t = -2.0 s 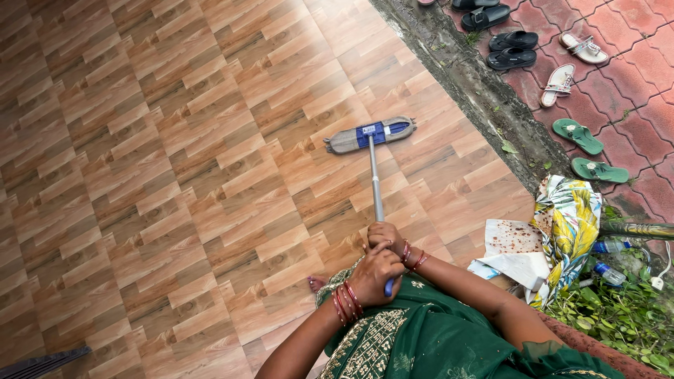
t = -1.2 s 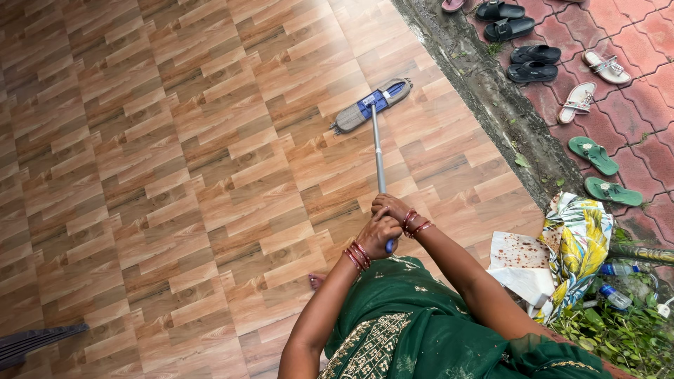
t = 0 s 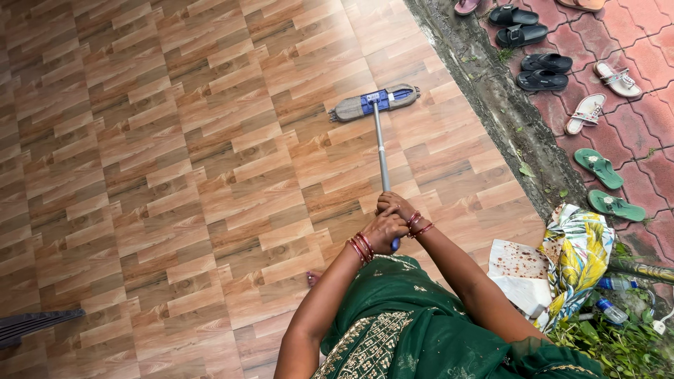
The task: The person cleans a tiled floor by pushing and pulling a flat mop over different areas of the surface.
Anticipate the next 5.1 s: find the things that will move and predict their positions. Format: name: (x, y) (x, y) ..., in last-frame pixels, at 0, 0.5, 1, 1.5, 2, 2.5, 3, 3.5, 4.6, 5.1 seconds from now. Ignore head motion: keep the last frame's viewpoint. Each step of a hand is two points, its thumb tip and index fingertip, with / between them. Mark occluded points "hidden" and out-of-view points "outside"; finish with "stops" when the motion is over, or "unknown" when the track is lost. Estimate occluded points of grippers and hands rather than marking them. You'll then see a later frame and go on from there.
flat mop with grey pole and blue-grey head: (380, 148) (383, 177) (380, 154) (381, 157) (381, 157) (365, 103) (358, 104) (378, 56) (429, 12) outside
left hand: (395, 236)/(406, 235) (404, 273)/(402, 272) (398, 245)/(401, 243) (399, 250)/(402, 248) (400, 250)/(395, 249) (378, 182)/(386, 181) (387, 177)/(386, 176) (410, 114)/(409, 110) (498, 52)/(493, 48) (463, 36)/(463, 28)
right hand: (377, 214)/(380, 211) (376, 241)/(384, 237) (376, 217)/(380, 214) (376, 223)/(379, 220) (372, 219)/(381, 220) (363, 166)/(367, 163) (363, 161)/(378, 161) (379, 108)/(391, 108) (441, 74)/(455, 69) (420, 43)/(428, 36)

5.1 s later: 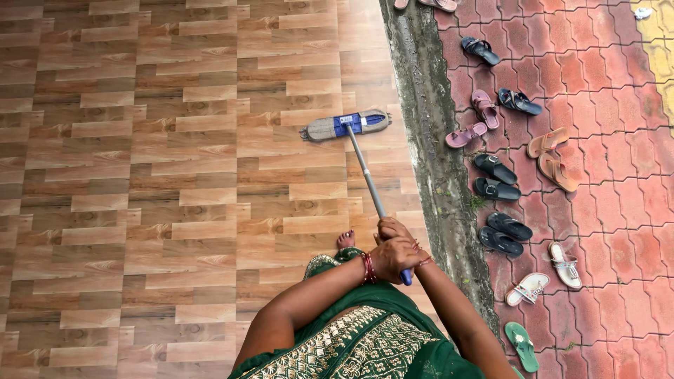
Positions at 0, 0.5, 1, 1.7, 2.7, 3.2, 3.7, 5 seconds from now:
flat mop with grey pole and blue-grey head: (366, 173) (363, 137) (401, 114) (404, 95) (371, 52) (349, 28) (351, 13) outside
left hand: (410, 269)/(412, 264) (416, 230)/(416, 225) (486, 184)/(481, 181) (471, 154)/(468, 155) (461, 96)/(457, 94) (441, 71)/(436, 66) (445, 33)/(438, 30) outside
right hand: (375, 233)/(383, 234) (378, 204)/(383, 199) (425, 165)/(438, 164) (424, 149)/(429, 143) (412, 103)/(417, 97) (392, 75)/(399, 70) (391, 51)/(400, 51) outside

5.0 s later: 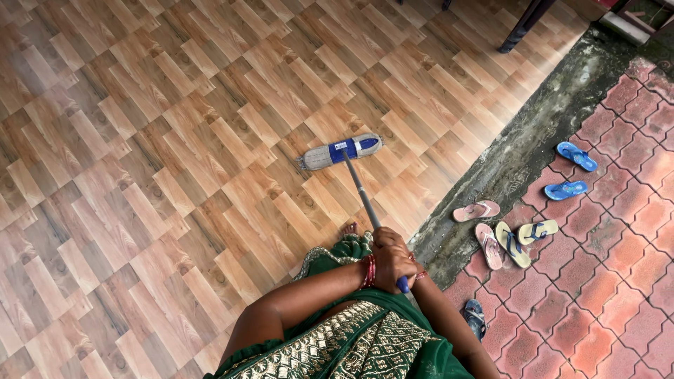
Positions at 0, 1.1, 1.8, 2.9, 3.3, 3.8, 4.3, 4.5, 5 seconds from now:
flat mop with grey pole and blue-grey head: (360, 189) (376, 96) (399, 67) (381, 53) (342, 46) (330, 34) (313, 35) (306, 30) outside
left hand: (410, 275)/(405, 275) (459, 144)/(450, 145) (478, 113)/(482, 108) (457, 77)/(455, 76) (418, 87)/(415, 83) (408, 58)/(406, 60) (390, 70)/(387, 68) (376, 70)/(375, 66) (364, 9)/(362, 15)
right hand: (373, 252)/(379, 248) (414, 144)/(413, 138) (436, 95)/(442, 96) (411, 100)/(409, 96) (385, 84)/(387, 82) (373, 61)/(379, 64) (354, 71)/(363, 71) (343, 72)/(350, 67) (331, 46)/(337, 40)

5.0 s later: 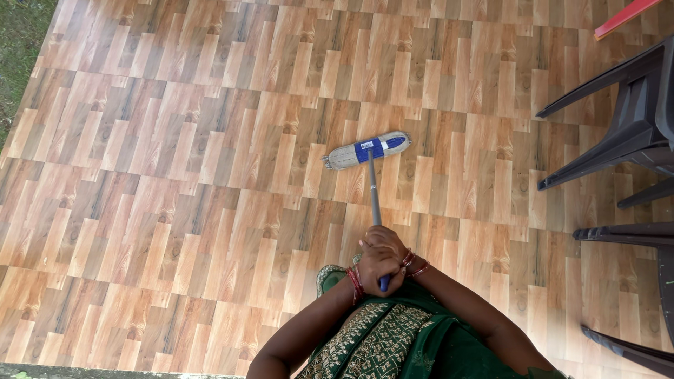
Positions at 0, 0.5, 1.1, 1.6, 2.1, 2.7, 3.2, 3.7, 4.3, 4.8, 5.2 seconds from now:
flat mop with grey pole and blue-grey head: (374, 187) (385, 147) (403, 148) (392, 119) (371, 83) (364, 64) (374, 34) (394, 13) outside outside outside
left hand: (400, 269)/(391, 274) (408, 232)/(404, 229) (447, 227)/(436, 226) (429, 198)/(425, 197) (401, 163)/(400, 161) (395, 131)/(391, 130) (395, 95)/(392, 94) (431, 58)/(420, 60) (424, 57)/(422, 55) (473, 34)/(467, 36) (458, 29)/(449, 31)
right hand: (361, 244)/(371, 244) (374, 209)/(387, 208) (399, 211)/(405, 207) (384, 185)/(396, 184) (371, 147)/(379, 145) (367, 126)/(375, 125) (368, 94)/(376, 92) (386, 81)/(395, 80) (389, 68)/(396, 67) (427, 56)/(436, 56) (407, 59)/(416, 60)

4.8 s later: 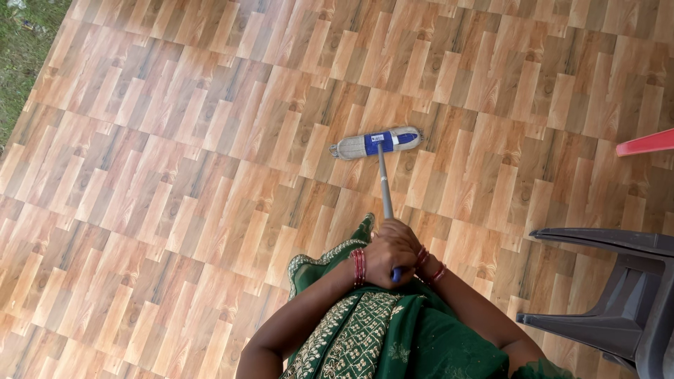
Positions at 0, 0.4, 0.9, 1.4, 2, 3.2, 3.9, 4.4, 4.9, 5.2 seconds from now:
flat mop with grey pole and blue-grey head: (383, 179) (375, 165) (369, 115) (369, 124) (383, 107) (483, 25) outside outside outside outside
left hand: (409, 267)/(402, 268) (391, 261)/(380, 260) (364, 203)/(368, 200) (369, 211)/(360, 207) (376, 183)/(367, 179) (476, 102)/(468, 101) (450, 66)/(455, 65) (509, 14)/(499, 17) outside outside
right hand: (373, 239)/(383, 241) (355, 229)/(366, 231) (351, 181)/(358, 181) (363, 189)/(367, 198) (389, 159)/(381, 168) (467, 81)/(451, 88) (434, 47)/(442, 52) (497, 25)/(478, 28) outside/(504, 4) outside

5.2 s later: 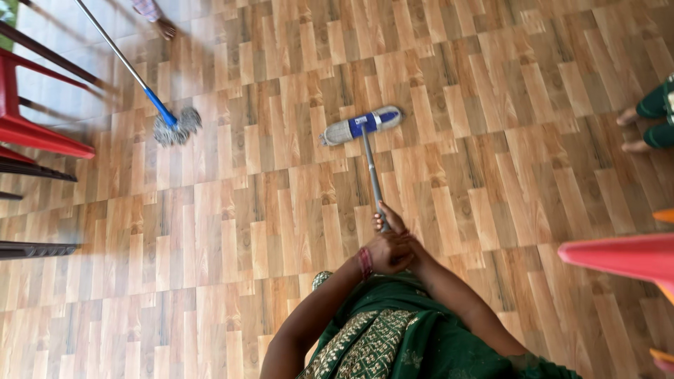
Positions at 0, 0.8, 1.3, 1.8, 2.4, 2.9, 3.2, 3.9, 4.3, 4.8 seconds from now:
flat mop with grey pole and blue-grey head: (372, 167) (359, 136) (340, 95) (340, 89) (352, 24) (356, 1) outside outside outside outside
left hand: (411, 258)/(407, 257) (377, 214)/(373, 221) (357, 160)/(359, 171) (362, 134)/(355, 154) (374, 72)/(372, 88) (374, 20)/(371, 43) (369, 2)/(362, 26) outside outside outside
right hand: (376, 196)/(377, 212) (362, 179)/(358, 186) (350, 132)/(342, 139) (356, 129)/(346, 137) (356, 57)/(348, 69) (360, 52)/(352, 62) (358, 44)/(348, 51) outside/(336, 1) outside outside

